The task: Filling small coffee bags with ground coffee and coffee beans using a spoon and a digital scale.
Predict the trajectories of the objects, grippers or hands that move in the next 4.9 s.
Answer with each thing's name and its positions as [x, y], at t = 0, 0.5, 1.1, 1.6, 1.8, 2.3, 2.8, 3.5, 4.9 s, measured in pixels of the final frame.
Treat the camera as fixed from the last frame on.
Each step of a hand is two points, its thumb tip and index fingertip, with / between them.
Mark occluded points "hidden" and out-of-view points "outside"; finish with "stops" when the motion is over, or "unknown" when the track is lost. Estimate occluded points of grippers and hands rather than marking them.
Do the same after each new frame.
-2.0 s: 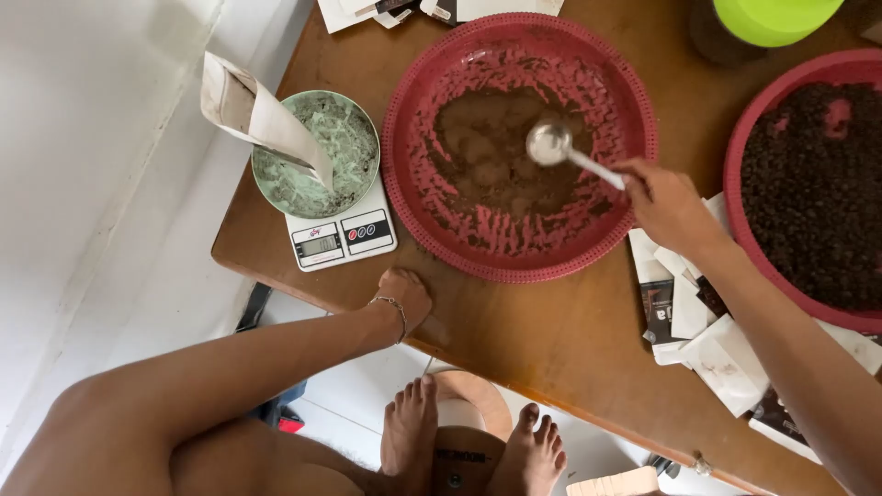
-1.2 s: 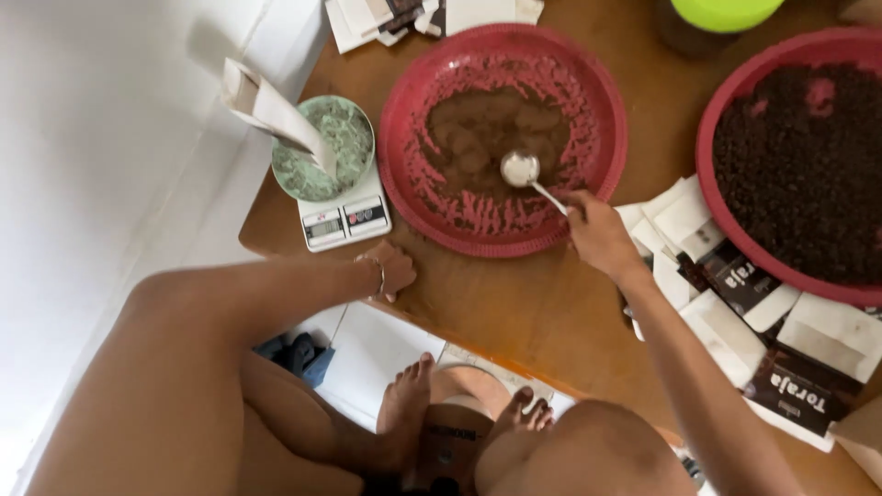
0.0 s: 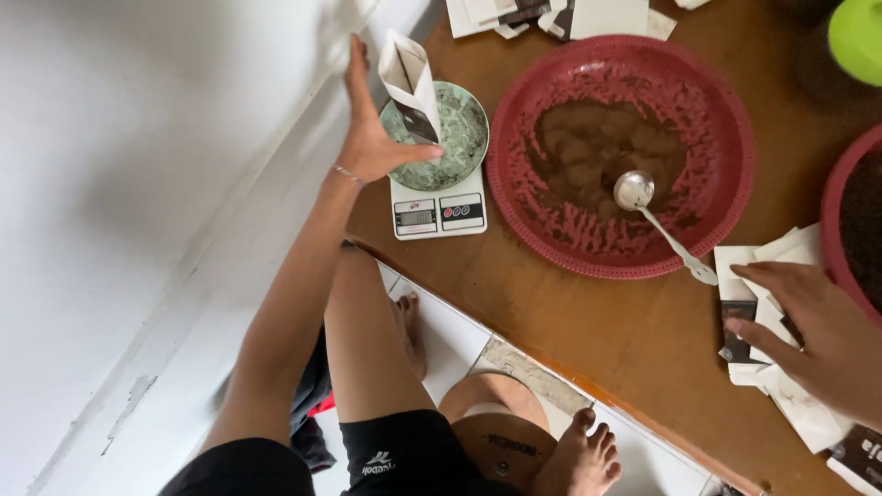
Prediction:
Toraja pouch with ground coffee: [411, 94] [443, 95] [610, 294] [602, 317] [604, 326] [619, 344] [615, 345] [624, 361] [615, 354]
left hand: [445, 150]/[350, 43] [484, 130]/[414, 43] [574, 264]/[577, 268] [584, 277]/[584, 274] [598, 289]/[600, 288] [613, 303]/[615, 302] [611, 316]/[608, 306] [652, 356]/[646, 346] [597, 310]/[593, 302]
right hand: [736, 325]/[734, 271] [649, 336]/[650, 266] [631, 324]/[628, 308] [675, 322]/[666, 319] [680, 335]/[668, 336] [684, 339]/[680, 341] [670, 343]/[670, 336] [648, 348]/[660, 339] [697, 353]/[680, 343]

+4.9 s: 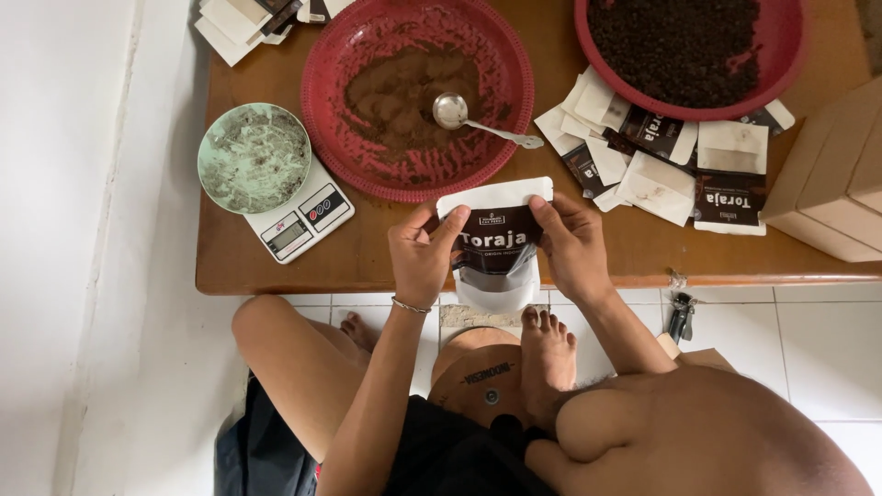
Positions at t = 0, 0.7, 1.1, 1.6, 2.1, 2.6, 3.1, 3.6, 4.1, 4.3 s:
Toraja pouch with ground coffee: [495, 242] [501, 233] [517, 220] [549, 210] [540, 213] stops
left hand: [459, 217]/[454, 213] [461, 213]/[463, 208] [487, 198]/[487, 205] [530, 169]/[531, 173] [553, 185]/[546, 141] outside [645, 210]/[718, 185] [578, 399]/[591, 386] [478, 439]/[500, 450] [478, 442]/[503, 451]
right hand: [533, 198]/[520, 199] [547, 224]/[551, 217] [565, 221]/[570, 226] [611, 235]/[610, 227] [633, 227]/[639, 197] [648, 199]/[686, 171] [678, 290]/[675, 228] outside [806, 186]/[819, 142] [736, 205]/[754, 165]

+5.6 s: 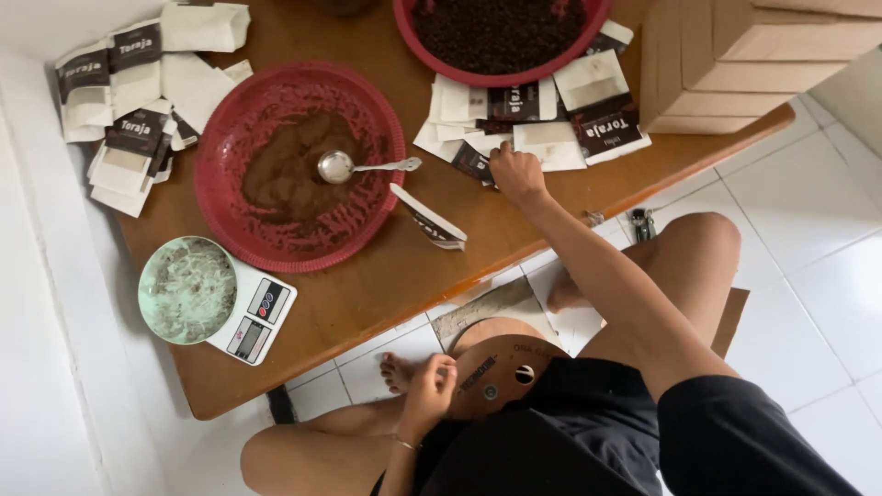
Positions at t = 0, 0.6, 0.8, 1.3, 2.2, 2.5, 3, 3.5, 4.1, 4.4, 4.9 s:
flat empty Toraja pouch: [601, 107] [601, 107] [601, 107] [601, 107] [589, 121] [593, 131] [550, 117] [511, 165] stops
empty white and brown Toraja pouch: [609, 40] [609, 40] [609, 40] [609, 40] [609, 40] [609, 40] [609, 40] [609, 40] [617, 31] outside [379, 45]
left hand: [453, 368]/[455, 367] [530, 288]/[528, 283] [529, 257]/[503, 249] [519, 219]/[485, 212] [552, 280]/[554, 272] [541, 269]/[547, 264] [548, 264]/[555, 262] [544, 265]/[551, 261] [531, 265]/[535, 268] [558, 248]/[562, 252] [435, 99]/outside
right hand: [507, 164]/[504, 159] [545, 200]/[544, 189] [551, 209]/[557, 193] [599, 171]/[597, 174] [603, 155]/[652, 144] [614, 162]/[615, 168] [597, 163]/[588, 166] [600, 97]/[610, 104] [616, 48]/[620, 40] [679, 16]/[680, 12] [442, 30]/[419, 31]

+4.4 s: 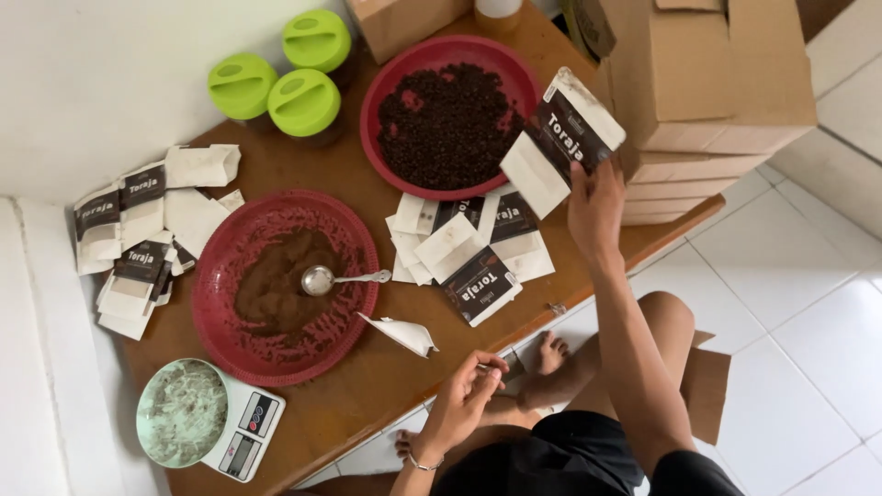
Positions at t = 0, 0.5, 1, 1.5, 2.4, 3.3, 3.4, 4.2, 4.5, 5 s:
empty white and brown Toraja pouch: [562, 142] [269, 264] [135, 323] [78, 372] outside outside outside outside [269, 475] [246, 437]
left hand: [498, 373]/[506, 372] [355, 298]/[346, 231] [139, 269]/[159, 248] [95, 314]/[119, 315] [208, 368]/[57, 368] [80, 460]/[108, 441] [58, 485]/[76, 457] [332, 408]/[237, 385] [342, 399]/[341, 373] [381, 384]/[387, 387]
right hand: [578, 164]/[581, 158] [371, 217]/[354, 215] [228, 243]/[256, 255] [239, 280]/[240, 286] [206, 342]/[180, 327] [214, 386]/[201, 396] [215, 416]/[206, 422] [383, 391]/[355, 378] [370, 438]/[329, 397] [380, 379]/[361, 368]

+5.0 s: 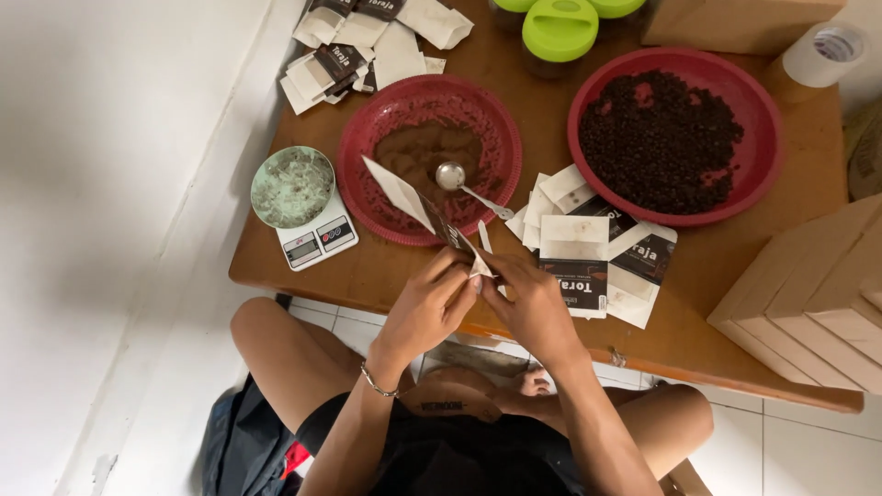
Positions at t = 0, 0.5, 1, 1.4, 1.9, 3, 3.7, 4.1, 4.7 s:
empty white and brown Toraja pouch: [430, 218] [434, 205] [385, 287] [360, 274] [369, 272] [387, 262] [403, 241] [429, 260] [393, 305]
left hand: [478, 279]/[478, 286] [475, 278]/[472, 286] [416, 333]/[413, 347] [392, 310]/[383, 333] [368, 299]/[350, 293] [382, 298]/[368, 231] [325, 241]/[311, 205] [343, 267]/[311, 220] [389, 348]/[318, 306]
right hand: [478, 275]/[473, 256] [488, 276]/[481, 271] [419, 329]/[410, 321] [397, 303]/[401, 269] [413, 283]/[407, 299] [406, 283]/[447, 251] [478, 291]/[471, 287] [469, 318]/[473, 280] [398, 362]/[395, 339]

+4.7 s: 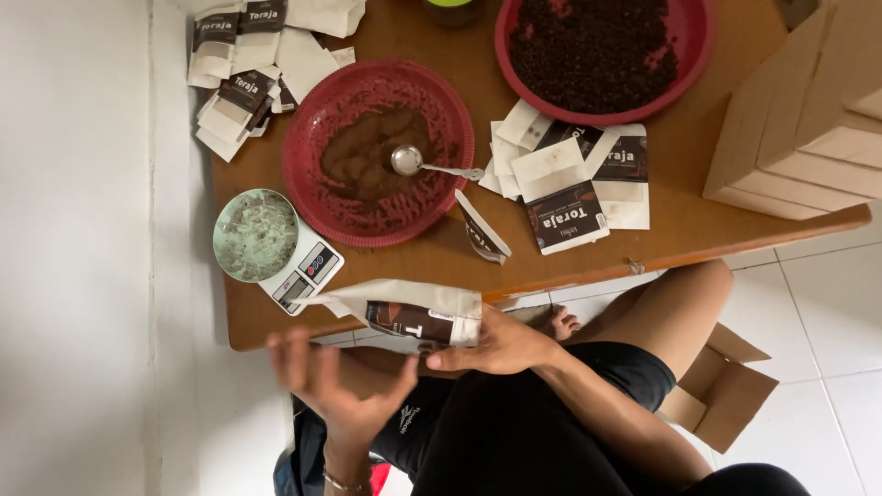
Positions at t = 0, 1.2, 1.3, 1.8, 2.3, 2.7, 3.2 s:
flat empty Toraja pouch: [560, 196] [551, 215] [534, 231] [530, 234] [571, 255] stops
empty white and brown Toraja pouch: [402, 311] [395, 425] [398, 431] [441, 409] [518, 396] [526, 382] [515, 329]
pile of flat Toraja pouches: [572, 149] [573, 166] [571, 176] [587, 169] [655, 192] [664, 189] [664, 189]
left hand: [416, 355]/[327, 345] [432, 446]/[373, 394] [431, 453]/[373, 397] [452, 404]/[427, 381] [545, 400]/[498, 357] [544, 421]/[511, 346] [537, 356]/[502, 310]
right hand: [431, 366]/[418, 344] [548, 181]/[560, 153] [522, 177]/[526, 153] [485, 176]/[491, 135] [535, 187]/[545, 149] [613, 137]/[604, 144] [614, 118]/[611, 115]

